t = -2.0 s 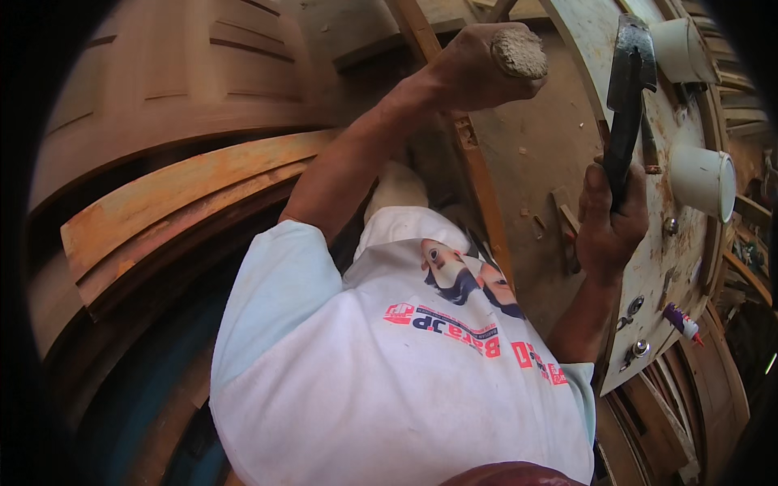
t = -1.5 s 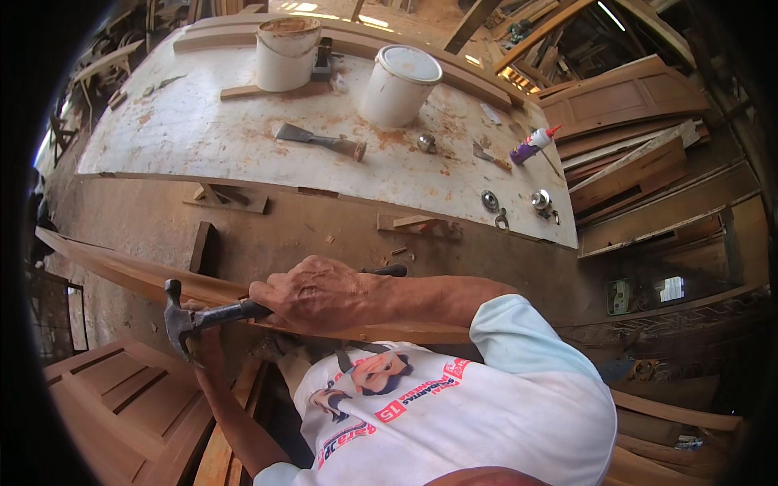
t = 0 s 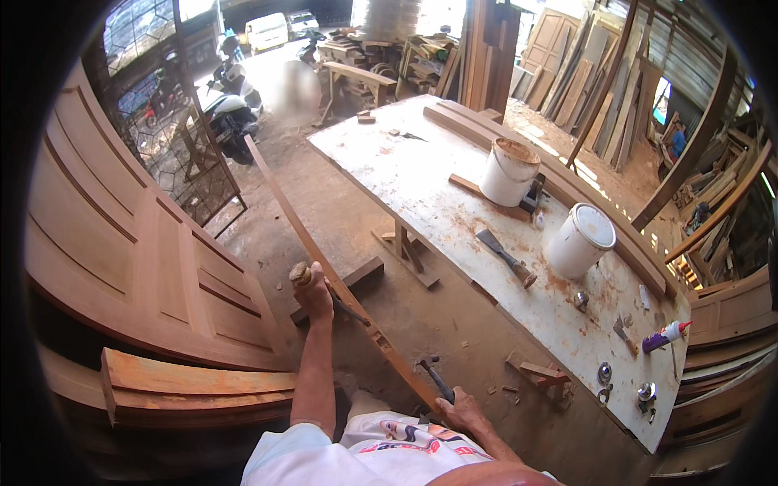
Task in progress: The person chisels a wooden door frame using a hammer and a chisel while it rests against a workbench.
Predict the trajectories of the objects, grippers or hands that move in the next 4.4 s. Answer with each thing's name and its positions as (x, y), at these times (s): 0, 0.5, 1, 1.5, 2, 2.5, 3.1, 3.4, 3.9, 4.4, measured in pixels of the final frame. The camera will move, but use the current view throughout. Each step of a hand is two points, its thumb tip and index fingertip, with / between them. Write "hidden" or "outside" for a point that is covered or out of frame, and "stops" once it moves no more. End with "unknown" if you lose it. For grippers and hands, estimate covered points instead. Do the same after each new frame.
claw hammer with black handle: (442, 386) (448, 389) (453, 388) (451, 390) (451, 390) (452, 389) (450, 387) (450, 387) (450, 386) (405, 310)
chisel with frayed wooden handle: (323, 289) (299, 293) (308, 292) (301, 316) (332, 307) (329, 307) (332, 308) (335, 309) stops
left hand: (316, 265)/(315, 273) (286, 267)/(284, 265) (304, 275)/(301, 274) (289, 292)/(287, 296) (330, 288)/(324, 292) (319, 281)/(319, 291) (321, 282)/(318, 290) (329, 283)/(327, 290) (341, 288)/(338, 296) (357, 294)/(350, 297)
right hand: (437, 403)/(454, 402) (431, 411)/(457, 402) (437, 410)/(465, 401) (439, 409)/(463, 404) (439, 410)/(463, 403) (439, 408)/(463, 402) (437, 408)/(462, 403) (438, 407)/(461, 403) (439, 405)/(462, 400) (405, 330)/(413, 312)

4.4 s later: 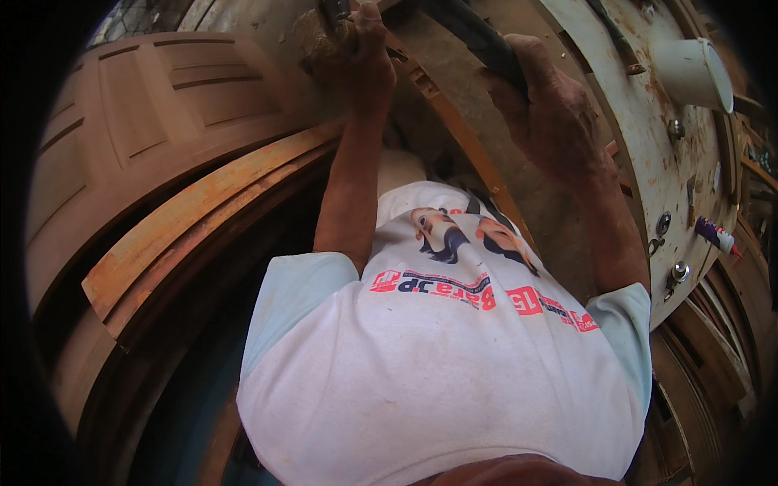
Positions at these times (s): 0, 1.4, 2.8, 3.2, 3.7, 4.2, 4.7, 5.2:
claw hammer with black handle: (480, 43) (511, 95) (516, 142) (517, 143) (516, 143) (516, 143) (527, 81) outside
chisel with frayed wooden handle: (353, 43) (307, 39) (337, 10) (357, 22) (364, 27) (362, 28) (358, 2) outside
left hand: (380, 17)/(368, 22) (298, 10)/(296, 18) outside outside outside outside outside outside
right hand: (477, 78)/(494, 49) (510, 115)/(525, 118) (515, 159)/(526, 161) (517, 161)/(527, 163) (517, 161)/(527, 163) (515, 160)/(528, 166) (522, 105)/(534, 96) outside

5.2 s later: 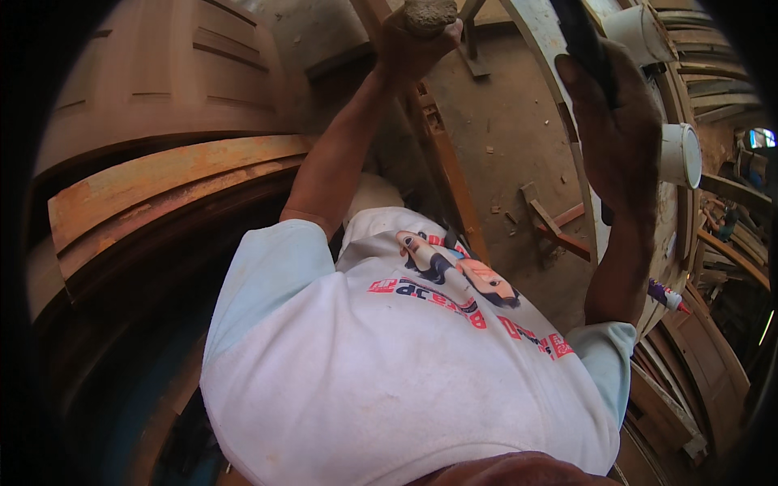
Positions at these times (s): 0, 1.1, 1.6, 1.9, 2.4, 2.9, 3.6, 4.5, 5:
claw hammer with black handle: (583, 49) (543, 68) (515, 76) (527, 86) (544, 100) (478, 157) stops
chisel with frayed wooden handle: (427, 21) (435, 25) (438, 27) (440, 25) (441, 25) (415, 56) (386, 41) (398, 55) (395, 44)
left hand: (445, 28)/(440, 13) (463, 33)/(456, 8) (466, 35)/(461, 15) (466, 36)/(462, 18) (472, 32)/(449, 13) outside outside outside outside/(404, 10)
right hand: (569, 60)/(578, 54) (529, 92)/(546, 86) (521, 58)/(541, 72) unknown

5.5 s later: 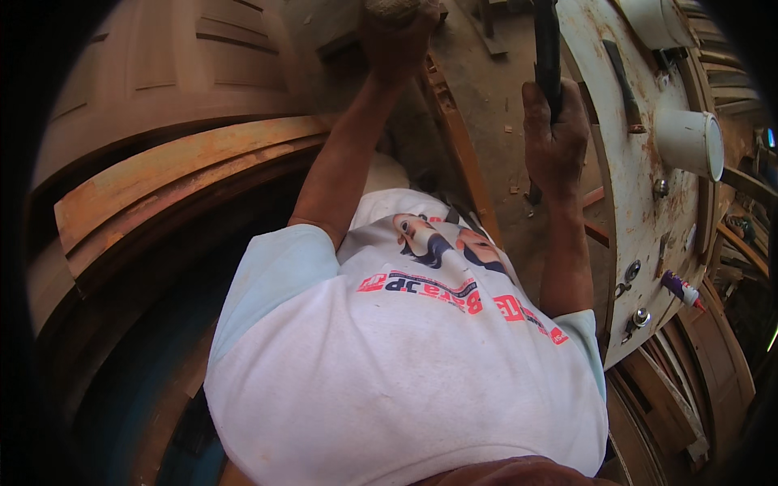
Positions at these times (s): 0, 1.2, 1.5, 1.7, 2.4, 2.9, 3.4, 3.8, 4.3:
claw hammer with black handle: (548, 70) (702, 122) (523, 40) (657, 14) (665, 49) outside (596, 61) (510, 82) (488, 129)
chisel with frayed wooden handle: (394, 12) outside outside outside outside outside (405, 0) (397, 5) (389, 11)

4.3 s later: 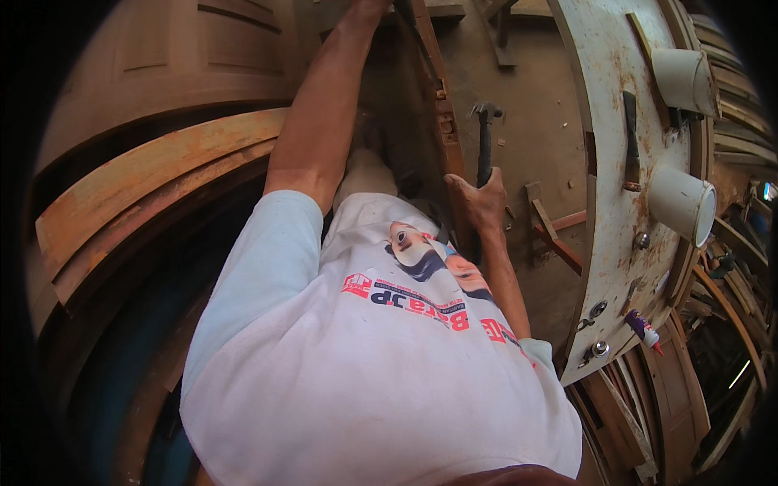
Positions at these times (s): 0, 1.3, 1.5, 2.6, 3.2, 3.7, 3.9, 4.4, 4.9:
claw hammer with black handle: (485, 160) (478, 162) (477, 161) (476, 160) (486, 148) (570, 119) (545, 110) (558, 113) (554, 118)
chisel with frayed wooden handle: (407, 18) (437, 57) (433, 60) (429, 58) hidden hidden hidden hidden hidden
left hand: outside outside outside outside outside (503, 11)/outside (500, 13)/outside outside outside
right hand: (448, 175)/(481, 180) (447, 173)/(476, 176) (448, 173)/(475, 179) (446, 173)/(473, 179) (471, 157)/(484, 167) (543, 129)/(558, 125) (529, 132)/(548, 126) (538, 135)/(562, 125) (532, 140)/(554, 133)

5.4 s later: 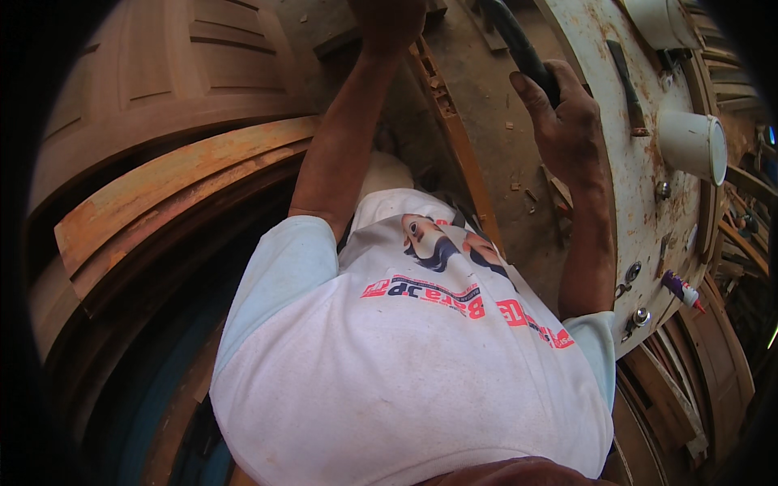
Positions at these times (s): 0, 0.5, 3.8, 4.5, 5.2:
claw hammer with black handle: (529, 61) (525, 61) (557, 77) (551, 154) (528, 142)
chisel with frayed wooden handle: hidden hidden (425, 36) (395, 1) outside
right hand: (515, 79)/(536, 76) (511, 80)/(533, 76) (541, 93)/(561, 100) (544, 170)/(557, 179) (521, 152)/(528, 168)

